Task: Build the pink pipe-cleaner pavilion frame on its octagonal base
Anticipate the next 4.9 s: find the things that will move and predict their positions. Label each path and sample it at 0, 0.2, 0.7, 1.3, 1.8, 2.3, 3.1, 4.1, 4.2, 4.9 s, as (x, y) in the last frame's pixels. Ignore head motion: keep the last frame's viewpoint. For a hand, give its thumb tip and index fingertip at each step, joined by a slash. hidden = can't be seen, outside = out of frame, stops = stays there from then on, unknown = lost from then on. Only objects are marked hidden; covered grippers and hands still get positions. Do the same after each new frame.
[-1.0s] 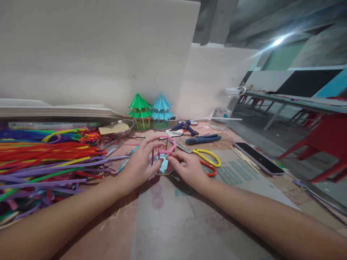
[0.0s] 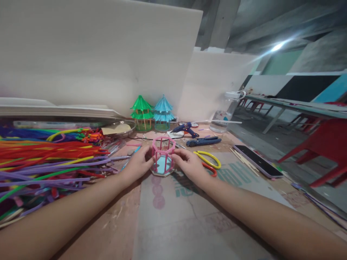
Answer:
pink pavilion frame on octagonal base: (163, 156) (164, 156) (164, 150) (163, 152) (163, 152) (163, 152) (164, 152) (166, 149) (165, 149) (163, 152)
left hand: (160, 155)/(159, 153) (159, 158)/(160, 153) (153, 152)/(157, 145) (152, 153)/(156, 145) (153, 153)/(156, 146) (153, 153)/(156, 146) (154, 154)/(157, 146) (153, 157)/(154, 137) (154, 155)/(151, 134) (165, 166)/(161, 133)

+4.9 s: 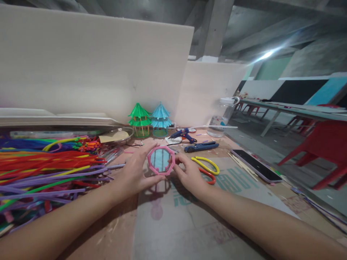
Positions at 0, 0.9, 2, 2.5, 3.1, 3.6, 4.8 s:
left hand: (163, 175)/(158, 141) (161, 169)/(157, 148) (161, 171)/(158, 146) (157, 161)/(158, 146) (158, 165)/(154, 147) (156, 163)/(155, 150) (152, 163)/(153, 163)
right hand: (172, 163)/(169, 164) (171, 161)/(171, 161) (165, 171)/(164, 175) (168, 165)/(168, 171) (171, 158)/(172, 165) (173, 157)/(171, 157) (170, 160)/(168, 156)

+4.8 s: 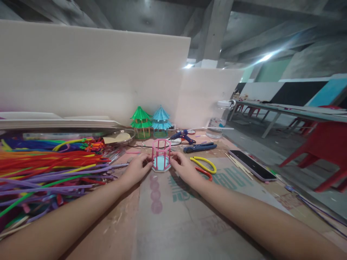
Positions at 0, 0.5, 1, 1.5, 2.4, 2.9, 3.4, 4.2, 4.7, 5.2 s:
long pink pipe cleaner: hidden hidden hidden hidden hidden hidden hidden (182, 133) (195, 131) (198, 142)
left hand: (153, 162)/(154, 163) (140, 160)/(146, 159) (119, 146)/(125, 148) (126, 146)/(126, 149) (78, 178)/(88, 180) (71, 175)/(84, 178) (80, 177)/(83, 184) (170, 112)/(166, 116) (160, 143)/(160, 126) (164, 161)/(164, 134)
right hand: (170, 159)/(168, 156) (167, 163)/(167, 166) (171, 160)/(172, 160) (186, 141)/(186, 144) (185, 157)/(187, 163) (185, 158)/(188, 163) (184, 157)/(188, 163) (176, 121)/(163, 117) (189, 129)/(181, 129) (183, 138)/(181, 142)

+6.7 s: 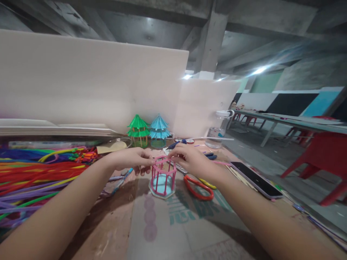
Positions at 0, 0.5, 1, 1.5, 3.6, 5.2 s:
long pink pipe cleaner: (197, 160) (198, 160) (198, 160) (197, 160) (183, 166) (199, 165)
dark blue hot glue gun: (177, 144) (177, 144) (177, 144) (177, 144) hidden (178, 152)
left hand: (161, 166)/(149, 172) (160, 166)/(149, 172) (159, 166)/(150, 171) (157, 168)/(151, 171) (158, 167)/(155, 172) (156, 155)/(150, 157)
right hand: (174, 158)/(168, 160) (181, 161)/(177, 163) (178, 162)/(176, 165) (179, 163)/(176, 165) unknown

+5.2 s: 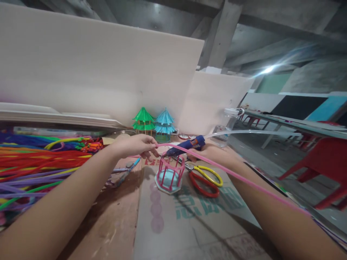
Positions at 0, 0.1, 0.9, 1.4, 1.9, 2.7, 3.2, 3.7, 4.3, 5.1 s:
long pink pipe cleaner: (209, 161) (211, 157) (221, 144) (221, 143) (218, 144) (193, 148) (188, 147) (190, 155) (188, 161) (190, 160)
left hand: (164, 149)/(157, 150) (166, 151)/(159, 153) (170, 156)/(165, 156) (168, 156)/(166, 157) (170, 156)/(166, 157) (158, 148)/(152, 148) (154, 142)/(149, 144) (153, 143)/(150, 146) (155, 146)/(150, 148) (157, 144)/(151, 147)
right hand: (184, 151)/(189, 159) (185, 153)/(194, 161) (182, 152)/(184, 156) stops

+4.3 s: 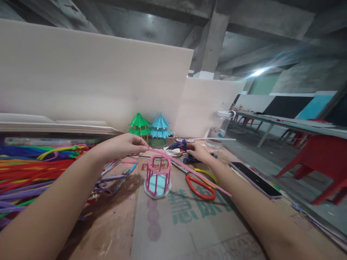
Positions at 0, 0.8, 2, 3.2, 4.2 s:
long pink pipe cleaner: (183, 165) (185, 164) (192, 162) (163, 161) (164, 159)
left hand: (151, 152)/(146, 154) (152, 150)/(147, 153) (147, 171)/(150, 170) (154, 174)/(157, 177) (153, 174)/(157, 175)
right hand: (187, 151)/(184, 147) (186, 151)/(186, 148) (165, 157)/(165, 161) (167, 169)/(166, 172) (166, 166)/(163, 167)

